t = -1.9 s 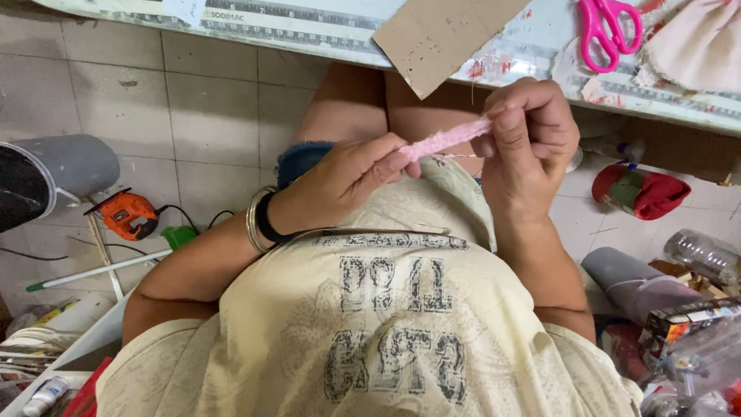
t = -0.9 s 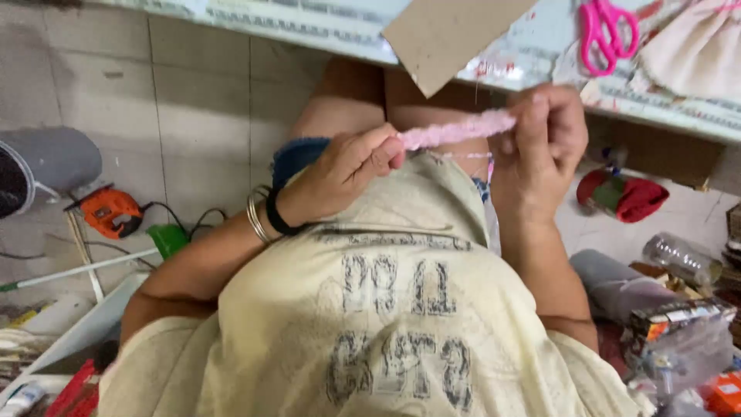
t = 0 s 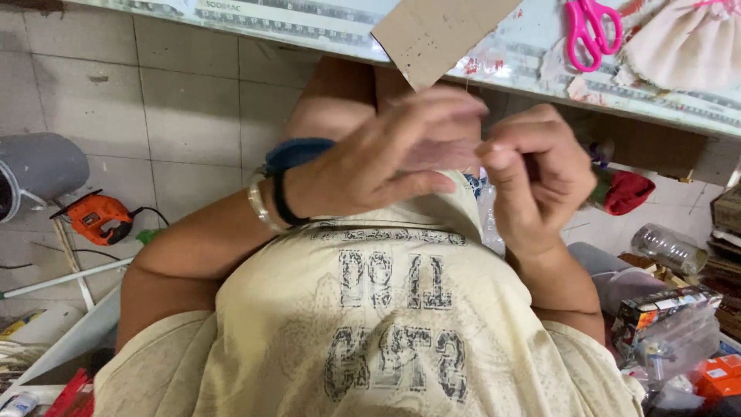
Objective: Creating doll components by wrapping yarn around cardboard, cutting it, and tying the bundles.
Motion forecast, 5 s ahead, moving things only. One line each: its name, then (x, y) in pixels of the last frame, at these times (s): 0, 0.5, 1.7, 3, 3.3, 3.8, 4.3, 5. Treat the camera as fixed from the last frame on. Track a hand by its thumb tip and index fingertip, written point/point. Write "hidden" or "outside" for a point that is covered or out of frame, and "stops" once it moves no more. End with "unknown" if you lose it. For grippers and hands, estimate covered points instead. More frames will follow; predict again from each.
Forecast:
small pink yarn bundle: (446, 154) (449, 162) outside outside outside outside outside outside
brown cardboard rectangle: (442, 25) (442, 25) outside outside stops
pink-handled scissors: (588, 14) (588, 14) outside outside stops
left hand: (446, 184)/(463, 104) (422, 161)/(436, 154) outside outside outside outside outside outside
right hand: (498, 142)/(495, 153) (499, 155)/(485, 161) outside outside (671, 8)/(678, 3) outside outside outside

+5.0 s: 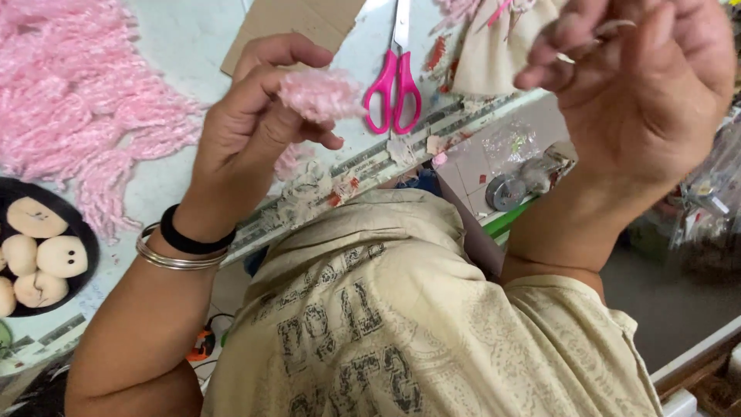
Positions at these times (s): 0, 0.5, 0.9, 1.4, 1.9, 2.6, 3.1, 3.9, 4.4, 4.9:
small pink yarn bundle: (307, 100) (314, 86) (307, 76) (300, 55) (325, 86) (298, 67) (365, 121) (384, 168) (379, 157) (378, 150)
thin white thread: (614, 25) (602, 34) (593, 40) (584, 47) hidden hidden hidden (499, 97) hidden hidden
left hand: (299, 105)/(329, 100) (295, 102)/(323, 98) (287, 98)/(314, 108) (284, 86)/(310, 95) (313, 111)/(334, 135) (295, 101)/(311, 119) (336, 135)/(363, 143) (346, 164)/(358, 184) (349, 154)/(366, 166) (350, 144)/(370, 153)
right hand: (648, 25)/(610, 27) (558, 67)/(567, 65) (479, 24)/(479, 41) (603, 10)/(586, 25) (361, 63)/(403, 73) (533, 35)/(539, 53) (438, 68)/(440, 55) (512, 60)/(515, 60) (454, 86)/(454, 70) (495, 152)/(476, 151)

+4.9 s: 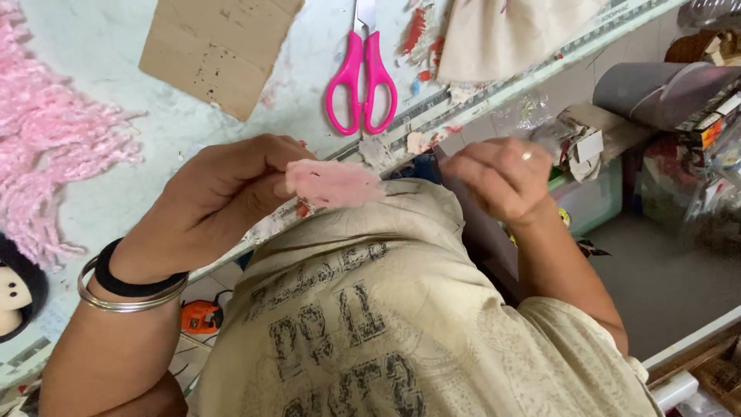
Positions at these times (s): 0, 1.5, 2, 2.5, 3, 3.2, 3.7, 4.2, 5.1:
small pink yarn bundle: (324, 183) (303, 120) (340, 190) (227, 255) (162, 215) (176, 225) (134, 208) (129, 197) (125, 189)
left hand: (286, 182)/(317, 184) (276, 149)/(294, 172) (300, 220)/(318, 232) (211, 290)/(233, 265) (146, 253)/(140, 253) (170, 259)/(143, 255) (126, 225)/(107, 239) (83, 222)/(99, 230) (78, 229)/(102, 233)
right hand: (477, 161)/(457, 158) (461, 181)/(454, 172) (339, 226)/(341, 235) (306, 286)/(298, 294) (241, 265)/(236, 259) (199, 251)/(152, 211) (167, 179)/(162, 178) (159, 189)/(138, 168) (164, 192)/(156, 192)

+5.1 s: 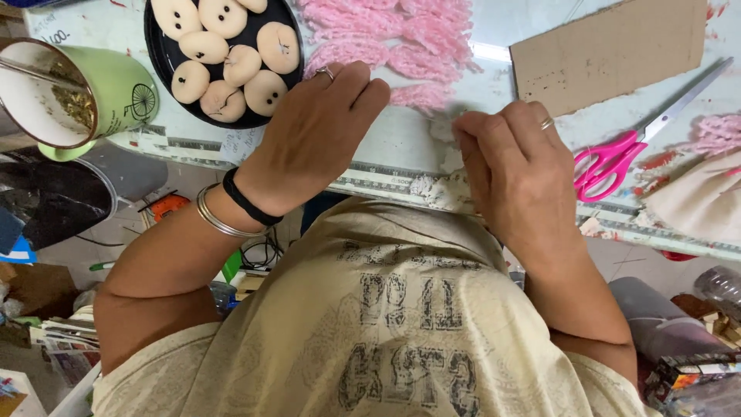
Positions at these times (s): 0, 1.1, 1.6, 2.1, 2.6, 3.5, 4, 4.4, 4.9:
small pink yarn bundle: (415, 96) (421, 105) (439, 191) (447, 209) (433, 142) (442, 197) (437, 162) (435, 198) (430, 148)
thin white thread: hidden hidden (443, 113) (440, 128) hidden hidden hidden hidden hidden
left hand: (353, 93)/(365, 109) (362, 99)/(363, 127) (403, 175)/(383, 193) (390, 182)/(398, 213) (390, 141)/(389, 159) (411, 192)/(408, 205) (402, 158)/(411, 166) (407, 193)/(418, 189) (405, 154)/(419, 137)
right hand: (463, 122)/(469, 120) (459, 78)/(474, 76) (460, 78)/(468, 81) (452, 93)/(449, 97) (397, 229)/(399, 226) (414, 149)/(409, 160) (450, 233)/(442, 246) (430, 142)/(420, 151) (392, 189)/(385, 207)

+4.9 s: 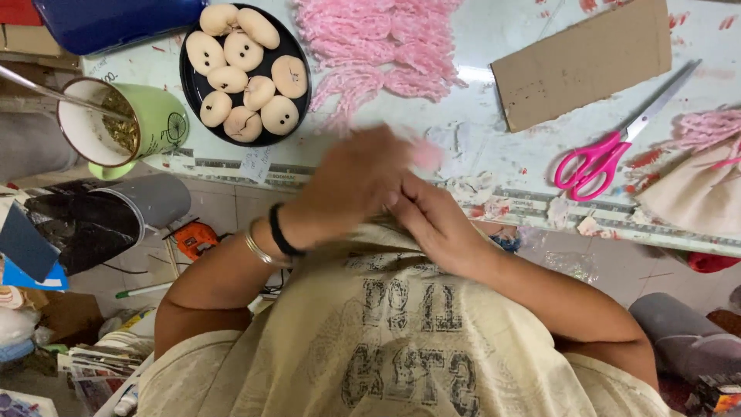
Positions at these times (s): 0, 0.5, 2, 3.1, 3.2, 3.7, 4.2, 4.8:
small pink yarn bundle: (421, 154) (406, 103) (433, 180) (408, 147) (407, 149) (425, 180) (422, 183) (414, 175)
left hand: (399, 160)/(412, 146) (387, 123)/(378, 135) (412, 187)/(401, 197) (391, 154)/(385, 168) (394, 158)/(387, 173) (394, 190)/(396, 203) (398, 191)/(393, 208) (377, 177)/(376, 189)
right hand: (389, 192)/(384, 211) (391, 183)/(389, 198) (484, 120)/(475, 132) (429, 189)/(428, 171) (427, 179)/(421, 168) (467, 124)/(457, 125) (431, 127)/(448, 120) (481, 164)/(474, 160)

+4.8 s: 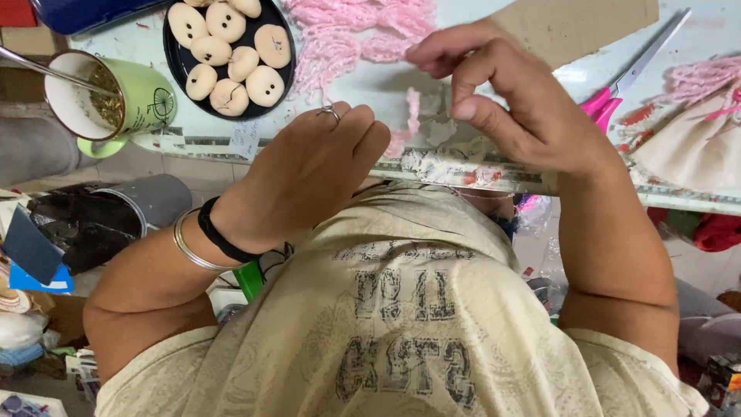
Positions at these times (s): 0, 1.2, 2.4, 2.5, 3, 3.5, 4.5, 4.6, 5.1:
small pink yarn bundle: (399, 137) (404, 131) (376, 101) (376, 100) (383, 90) (396, 112) (395, 115) (390, 110) (408, 116)
left hand: (363, 140)/(362, 153) (352, 132)/(367, 149) (332, 120)/(347, 129) (330, 118)/(344, 126) (348, 98)/(358, 111) (360, 122)/(377, 139) (341, 133)/(361, 146) (345, 132)/(363, 141) (369, 130)/(381, 139)
right hand: (460, 105)/(455, 105) (476, 119)/(468, 128) (380, 127)/(371, 125) (380, 128)/(375, 121) (376, 155)/(367, 154) (421, 124)/(386, 129) (384, 175)/(370, 175) (382, 183)/(370, 178) (382, 200)/(379, 202)

